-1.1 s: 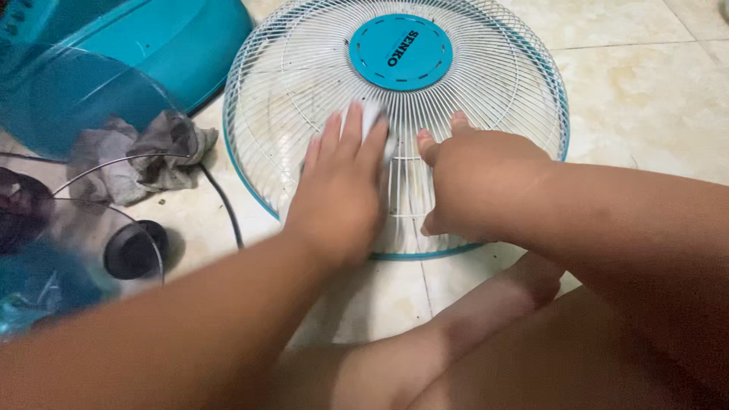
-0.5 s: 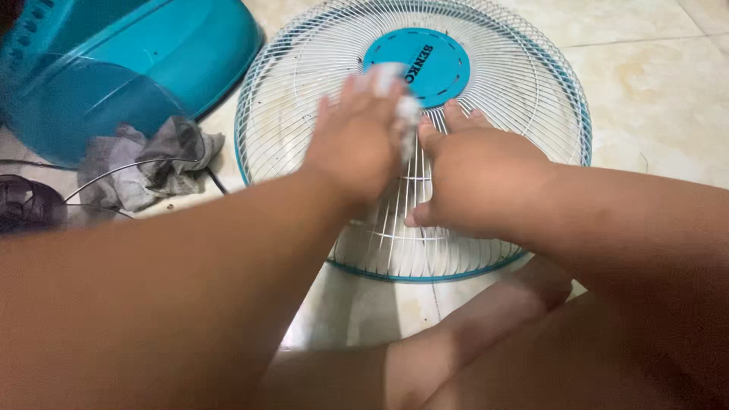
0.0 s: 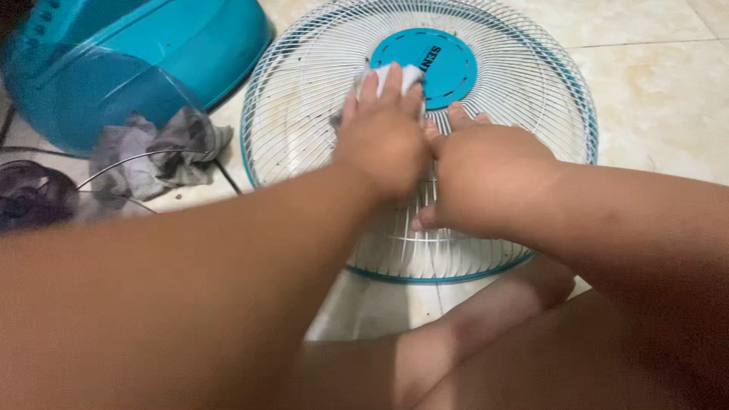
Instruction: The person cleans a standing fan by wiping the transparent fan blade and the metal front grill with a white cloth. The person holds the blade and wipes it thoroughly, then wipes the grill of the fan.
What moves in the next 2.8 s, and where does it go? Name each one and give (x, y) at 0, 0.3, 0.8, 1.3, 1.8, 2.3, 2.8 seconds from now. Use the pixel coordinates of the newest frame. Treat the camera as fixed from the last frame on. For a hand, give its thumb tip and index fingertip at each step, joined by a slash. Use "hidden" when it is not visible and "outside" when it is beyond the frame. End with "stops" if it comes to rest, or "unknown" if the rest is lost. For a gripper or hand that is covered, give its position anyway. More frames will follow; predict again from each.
white cloth: (387, 89) (267, 155) (248, 96) (280, 73) (347, 95) (347, 118) (282, 159)
left hand: (422, 122)/(413, 85) (290, 163)/(261, 136) (273, 105)/(260, 79) (322, 109)/(320, 95) (382, 115)/(382, 80) (393, 148)/(389, 105) (291, 151)/(248, 126)
right hand: (432, 228)/(435, 139) (421, 231)/(423, 129) (414, 240)/(412, 153) (404, 247)/(409, 156) (423, 243)/(426, 176) (429, 228)/(437, 180) (426, 228)/(421, 162)

